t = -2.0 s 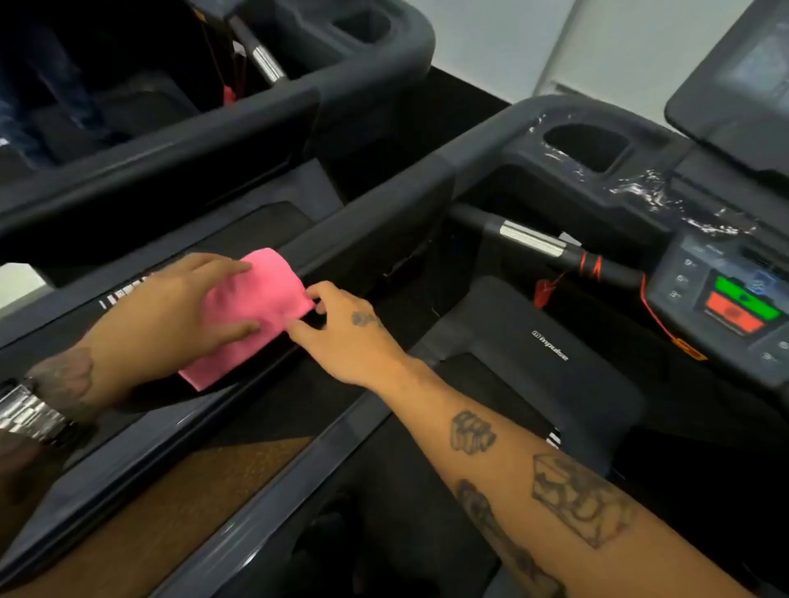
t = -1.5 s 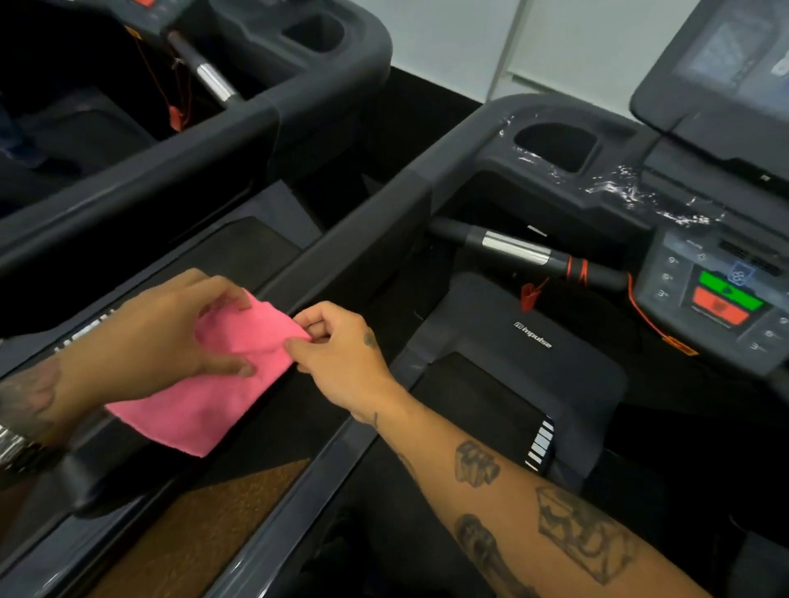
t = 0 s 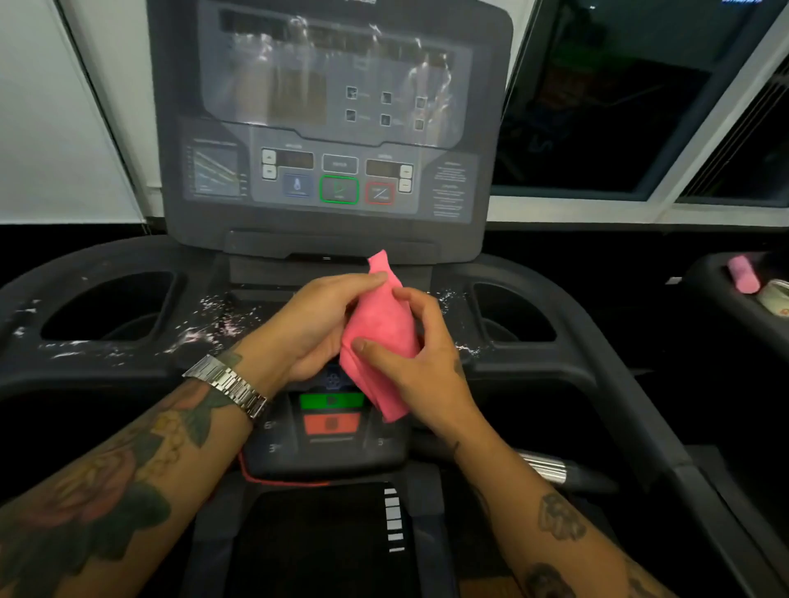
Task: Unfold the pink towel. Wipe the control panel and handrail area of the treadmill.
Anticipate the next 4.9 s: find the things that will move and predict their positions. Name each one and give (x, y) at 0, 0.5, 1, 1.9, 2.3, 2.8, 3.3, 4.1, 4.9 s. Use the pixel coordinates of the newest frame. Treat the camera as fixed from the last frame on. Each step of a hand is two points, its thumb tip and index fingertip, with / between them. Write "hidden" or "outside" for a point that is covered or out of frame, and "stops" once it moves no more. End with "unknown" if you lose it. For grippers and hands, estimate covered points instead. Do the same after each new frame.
pink towel: (380, 333) (441, 305) (494, 283) (453, 300) (456, 309) (452, 301) (446, 302) (428, 299) (469, 341)
left hand: (384, 281)/(403, 294) (424, 268)/(436, 277) (399, 319)/(401, 316) (391, 341)/(392, 333) (399, 339)/(392, 331) (394, 340)/(389, 333) (390, 338)/(387, 334) (397, 339)/(388, 335) (393, 343)/(383, 340)
right hand: (357, 345)/(391, 291) (444, 297)/(446, 278) (498, 270)/(492, 262) (461, 310)/(456, 296) (460, 321)/(457, 309) (454, 316)/(440, 294) (438, 313)/(425, 294) (415, 312)/(405, 303) (471, 362)/(450, 344)

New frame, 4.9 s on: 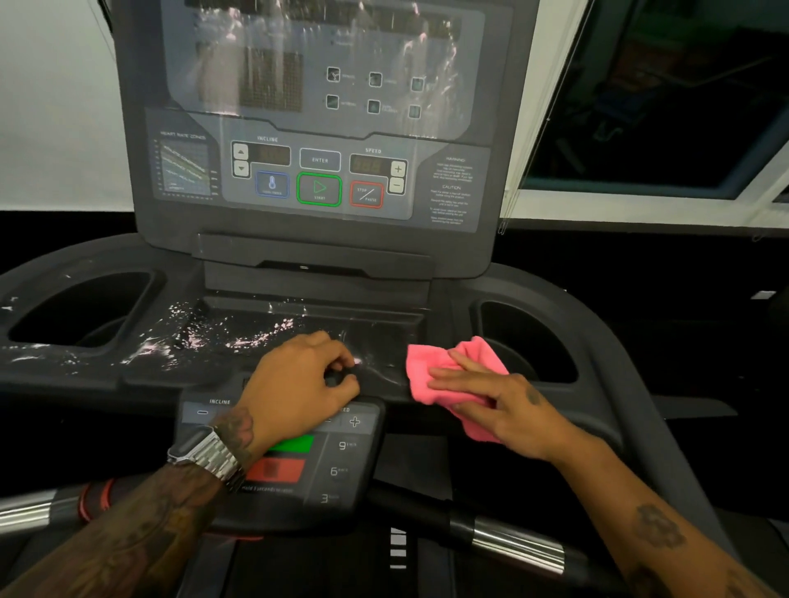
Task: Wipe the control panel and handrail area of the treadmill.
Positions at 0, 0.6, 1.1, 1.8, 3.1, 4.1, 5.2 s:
pink towel: (456, 380) (429, 367) (467, 357) (327, 346) (356, 351) (379, 324) hidden
left hand: (354, 378)/(350, 371) (352, 379)/(336, 374) (352, 380)/(337, 373) (240, 360)/(219, 389) (195, 367)/(200, 387) (116, 353)/(121, 343) (96, 364)/(117, 351)
right hand: (456, 405)/(432, 381) (423, 403)/(403, 372) (462, 365)/(454, 339) (308, 341)/(299, 356) (329, 333)/(333, 350) (376, 286)/(380, 292) unknown

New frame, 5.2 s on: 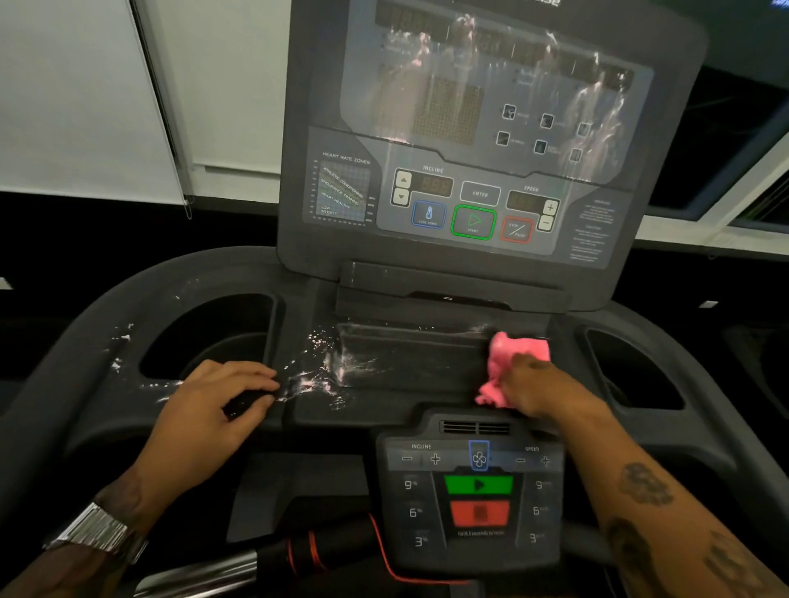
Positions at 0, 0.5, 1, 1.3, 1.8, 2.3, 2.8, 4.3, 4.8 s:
pink towel: hidden (345, 360) (319, 376) (303, 361) (303, 345) (288, 418) (298, 349) (320, 404) (360, 313)
left hand: (272, 406)/(280, 389) (277, 403)/(285, 387) (279, 406)/(285, 378) (224, 387)/(233, 367) (241, 433)/(234, 369) (240, 430)/(235, 373) (239, 432)/(232, 373) (243, 433)/(236, 370) (315, 406)/(304, 354)

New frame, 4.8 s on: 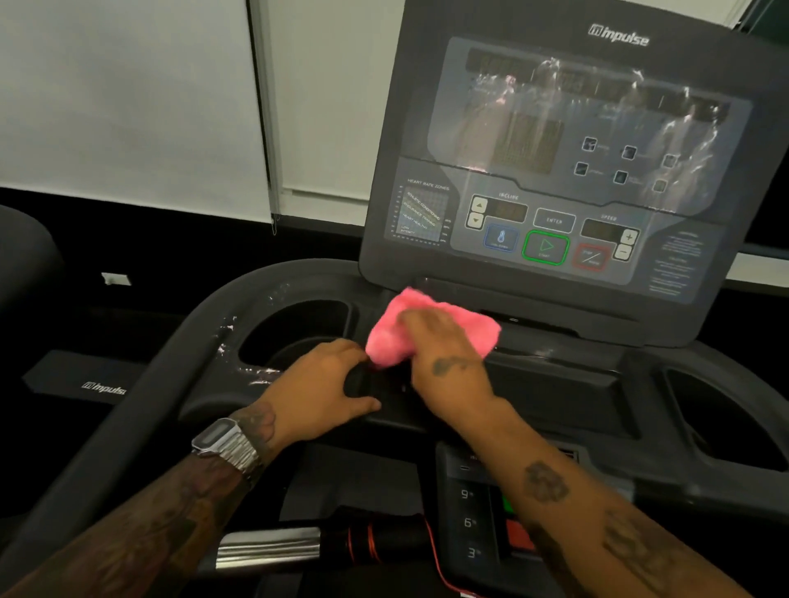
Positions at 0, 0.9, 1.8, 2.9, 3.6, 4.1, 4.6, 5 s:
pink towel: (429, 325) (527, 366) (499, 373) (423, 390) (439, 373) (448, 375) (446, 398) (632, 435)
left hand: (382, 405)/(375, 357) (401, 397)/(392, 353) (406, 398)/(392, 356) (401, 404)/(391, 350) (400, 402)/(391, 348) (402, 433)/(390, 346) (401, 437)/(394, 350) (404, 441)/(395, 354)
right hand: (414, 365)/(403, 342) (500, 366)/(494, 362) (511, 377)/(484, 366) (441, 384)/(430, 394) (422, 372)/(416, 359) (449, 366)/(431, 354) (467, 389)/(463, 403) (641, 429)/(615, 433)

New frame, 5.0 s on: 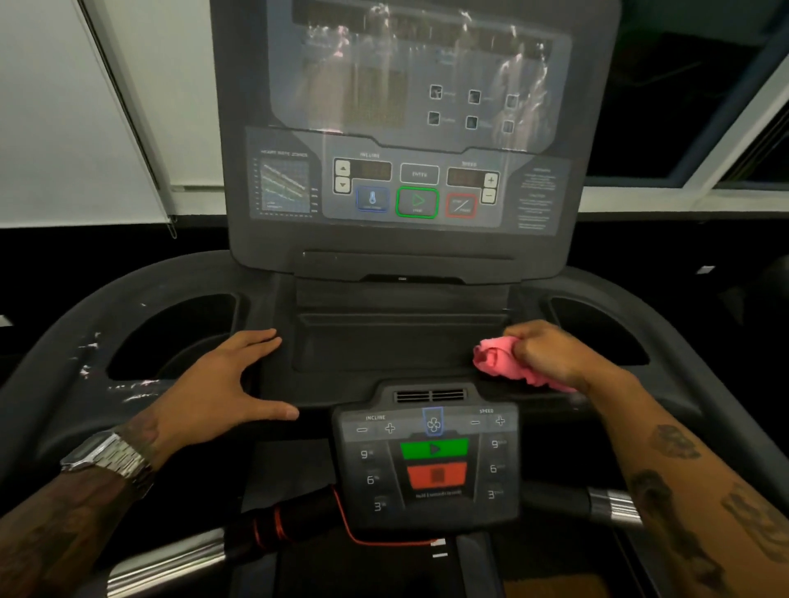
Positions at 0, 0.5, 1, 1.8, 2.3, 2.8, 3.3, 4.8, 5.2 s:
pink towel: (513, 361) (451, 385) (520, 366) (524, 309) (578, 387) (561, 408) (554, 413) (536, 435) (568, 394)
left hand: (295, 419)/(285, 336) (408, 379)/(415, 357) (501, 371)/(497, 364) (507, 362)/(506, 367) (504, 361)/(509, 365) (510, 364)/(513, 368) (501, 365)/(509, 364) (492, 376)/(501, 363) (479, 373)/(498, 361)
right hand: (518, 354)/(500, 364) (449, 394)/(427, 392) (537, 369)/(527, 362) (536, 316)/(524, 299) (586, 409)/(566, 372) (580, 428)/(561, 418) (571, 431)/(558, 420) (522, 423)/(552, 450) (572, 372)/(565, 375)

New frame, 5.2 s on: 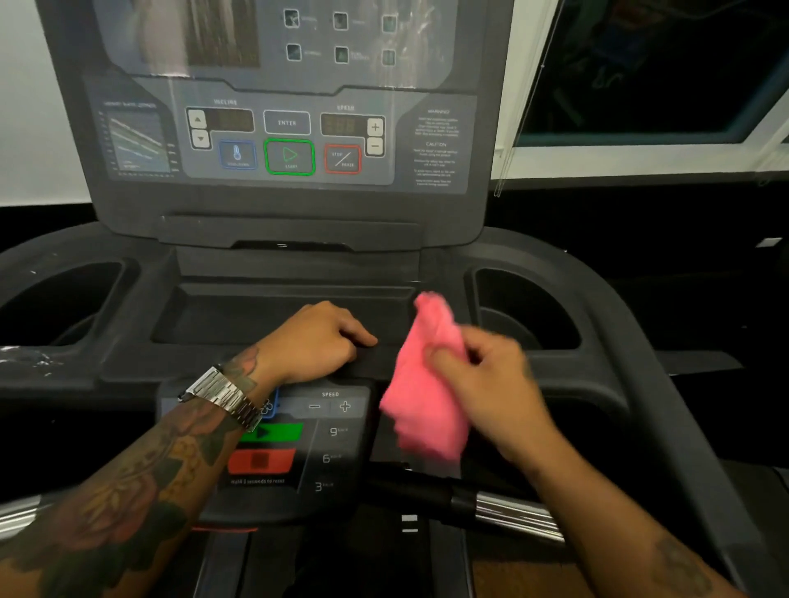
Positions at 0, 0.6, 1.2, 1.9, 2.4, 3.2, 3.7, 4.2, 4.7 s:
pink towel: (427, 380) (385, 344) (424, 338) (444, 287) (411, 291) (415, 303) (487, 260) (379, 273) (250, 271)
left hand: (349, 351)/(378, 339) (337, 344)/(360, 353) (346, 344)/(381, 343) (346, 339)/(378, 337) (345, 339)/(378, 336) (339, 342)/(376, 337) (329, 300)/(340, 291) (190, 236)/(198, 209) (167, 214)/(205, 211)
right hand: (432, 355)/(430, 358) (393, 342)/(396, 341) (420, 351)/(399, 336) (448, 288)/(417, 290) (406, 306)/(388, 290) (402, 298)/(399, 287) (496, 248)/(496, 245) (351, 261)/(351, 265) (209, 267)/(219, 270)

